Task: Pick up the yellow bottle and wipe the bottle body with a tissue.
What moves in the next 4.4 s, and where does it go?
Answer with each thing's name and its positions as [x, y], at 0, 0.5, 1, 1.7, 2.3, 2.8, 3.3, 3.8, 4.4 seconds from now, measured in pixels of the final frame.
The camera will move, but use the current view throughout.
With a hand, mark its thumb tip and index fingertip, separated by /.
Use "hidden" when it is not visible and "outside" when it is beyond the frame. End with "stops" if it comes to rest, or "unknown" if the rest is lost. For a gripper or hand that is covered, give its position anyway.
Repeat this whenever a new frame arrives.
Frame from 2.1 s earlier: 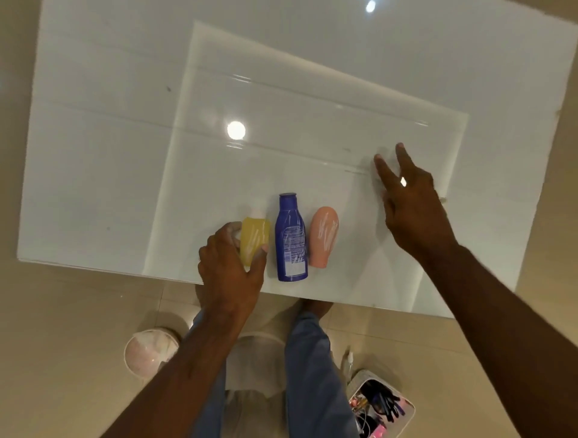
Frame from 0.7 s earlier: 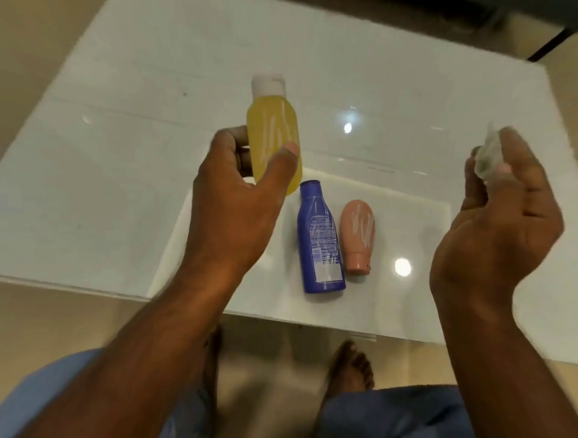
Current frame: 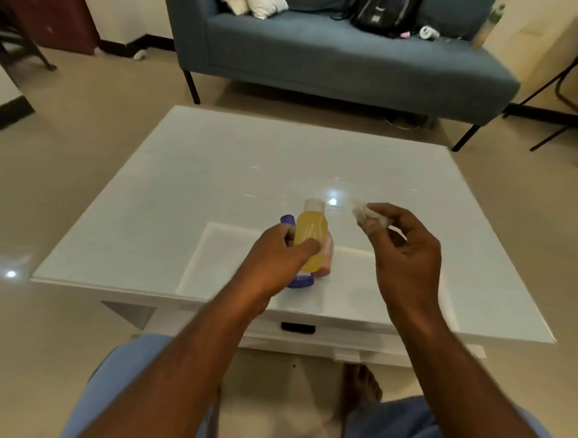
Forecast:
yellow bottle with white cap: [312, 236] [323, 237] [338, 229] [319, 238] [322, 248] [319, 246] [323, 251] stops
crumpled white tissue: [368, 215] [365, 209] [411, 223] [359, 200] [356, 215] [327, 232] [345, 220] [347, 221] [352, 223]
left hand: [320, 238]/[309, 236] [331, 239]/[320, 232] [353, 237]/[331, 221] [311, 205]/[333, 223] [308, 217]/[338, 236] [308, 215]/[334, 221] [311, 220]/[330, 225] [308, 219]/[334, 223] [307, 222]/[330, 224]
right hand: [369, 221]/[370, 210] [376, 209]/[370, 200] [421, 226]/[422, 220] [364, 208]/[368, 179] [369, 213]/[363, 203] [327, 234]/[321, 220] [339, 224]/[335, 211] [338, 224]/[337, 217] [340, 228]/[342, 218]

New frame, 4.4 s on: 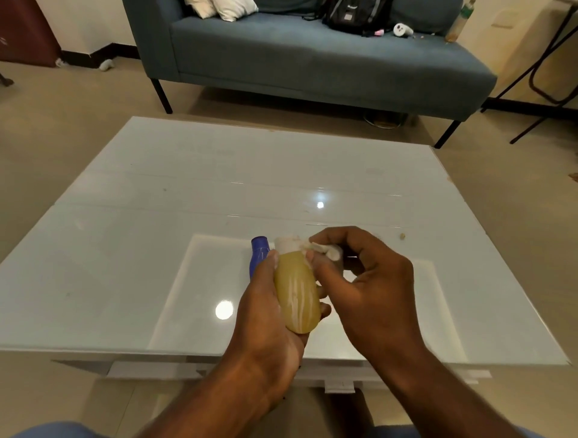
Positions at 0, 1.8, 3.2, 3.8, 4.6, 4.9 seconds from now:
yellow bottle with white cap: [296, 286] [286, 277] [281, 281] [283, 279] [278, 282] [278, 281]
crumpled white tissue: [327, 252] [317, 259] [294, 279] [295, 275] [295, 289] [293, 279]
left hand: [274, 253]/[303, 250] [267, 243]/[301, 250] [269, 249]/[301, 251] [268, 250]/[300, 248] [263, 249]/[291, 253] [262, 246]/[291, 250]
right hand: [314, 258]/[314, 247] [312, 262]/[311, 249] [290, 285]/[282, 269] [296, 277]/[290, 260] [285, 295]/[278, 278] [290, 286]/[288, 267]

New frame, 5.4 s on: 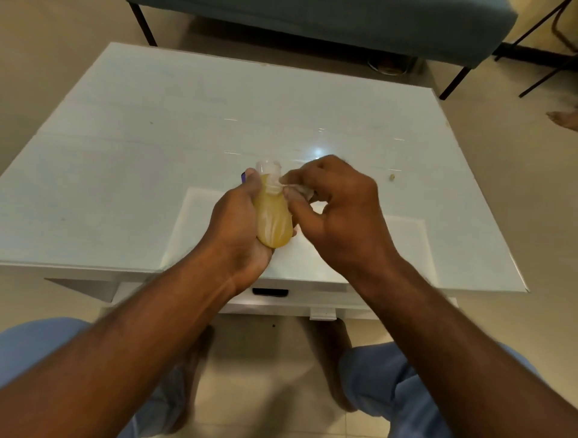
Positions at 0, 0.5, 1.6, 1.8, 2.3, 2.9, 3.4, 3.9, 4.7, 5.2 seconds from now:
yellow bottle with white cap: [273, 207] [266, 208] [287, 92] [286, 165] [284, 206] [254, 213] [227, 216] [237, 210] [244, 212] [244, 205]
crumpled white tissue: [291, 189] [268, 199] [318, 81] [300, 151] [301, 200] [263, 222] [227, 221] [245, 208] [243, 253] [254, 216]
left hand: [253, 173]/[279, 178] [249, 174]/[278, 183] [276, 68]/[318, 80] [271, 121]/[312, 134] [266, 173]/[296, 185] [239, 178]/[270, 185] [221, 174]/[253, 180] [232, 169]/[261, 174] [243, 174]/[273, 183] [241, 165]/[271, 174]
right hand: [292, 190]/[285, 181] [280, 205]/[273, 197] [308, 77]/[312, 51] [298, 151]/[290, 139] [310, 202]/[302, 190] [273, 228]/[258, 210] [246, 217]/[233, 199] [254, 213]/[248, 198] [245, 256]/[238, 242] [262, 222]/[260, 211]

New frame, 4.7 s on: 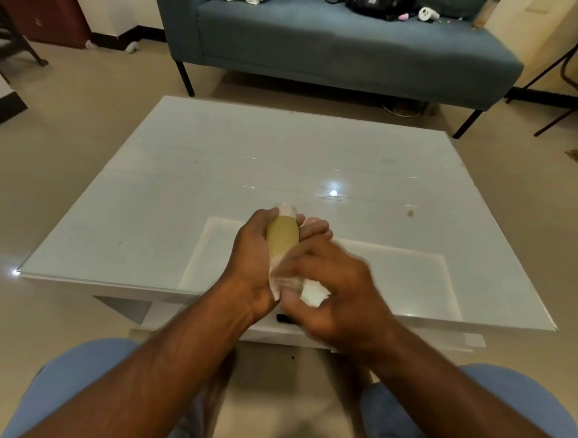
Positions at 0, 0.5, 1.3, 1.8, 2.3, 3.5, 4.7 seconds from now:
yellow bottle with white cap: [283, 243] [284, 237] [303, 227] [318, 245] [317, 235] [333, 235] [320, 228]
crumpled white tissue: [284, 278] [294, 246] [322, 238] [344, 236] [345, 221] [348, 225] [326, 236]
left hand: [284, 210]/[309, 218] [283, 203]/[308, 211] [288, 196]/[314, 195] [294, 253]/[297, 221] [297, 254]/[296, 224] [318, 247]/[305, 223] [313, 235]/[297, 222]
right hand: [285, 281]/[280, 269] [300, 252]/[299, 242] [320, 232]/[315, 232] [340, 237]/[339, 228] [347, 231]/[341, 212] [352, 228]/[347, 216] [331, 245]/[330, 228]

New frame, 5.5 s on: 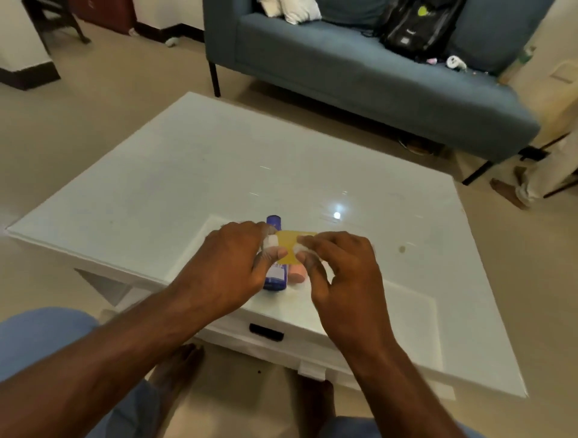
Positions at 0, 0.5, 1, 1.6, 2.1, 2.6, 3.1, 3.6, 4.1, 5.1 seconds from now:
yellow bottle with white cap: [293, 247] [296, 249] [316, 250] [310, 249] [306, 241] [302, 245] [293, 249] [300, 252] stops
crumpled white tissue: [303, 249] [301, 252] [340, 245] [327, 245] [316, 246] [324, 235] [311, 235] [316, 234] stops
left hand: [284, 248]/[275, 229] [293, 254]/[280, 243] [300, 255]/[291, 235] [293, 257]/[287, 231] [295, 241]/[287, 224] [277, 223]/[276, 261] [261, 210]/[271, 260] [265, 216]/[272, 264] [267, 217]/[273, 258] [269, 219]/[276, 259]
right hand: [305, 255]/[303, 241] [302, 258]/[301, 243] [343, 245]/[342, 237] [329, 253]/[329, 240] [321, 255]/[320, 242] [328, 238]/[328, 226] [316, 241]/[317, 226] [322, 241]/[323, 225] stops

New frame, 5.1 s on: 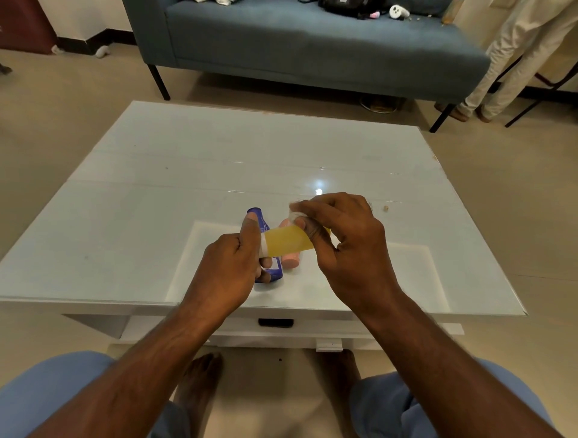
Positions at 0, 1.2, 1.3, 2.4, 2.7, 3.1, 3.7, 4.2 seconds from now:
yellow bottle with white cap: [290, 239] [283, 220] [281, 219] [284, 223] [286, 227] [290, 230] [288, 231] [277, 242]
crumpled white tissue: [297, 217] [290, 223] [283, 223] [301, 219] [289, 228] [310, 218] [306, 212] [276, 235]
left hand: [247, 214]/[265, 252] [247, 215]/[272, 260] [246, 215]/[271, 259] [256, 215]/[270, 261] [262, 218]/[276, 262] [263, 221]/[275, 262] [262, 221]/[267, 264] [258, 220]/[265, 262]
right hand: [304, 224]/[302, 208] [300, 235]/[295, 223] [294, 238]/[289, 226] [302, 228]/[300, 220] [296, 237]/[290, 226] [314, 219]/[315, 218] [311, 220]/[308, 206] [284, 250]/[276, 231]

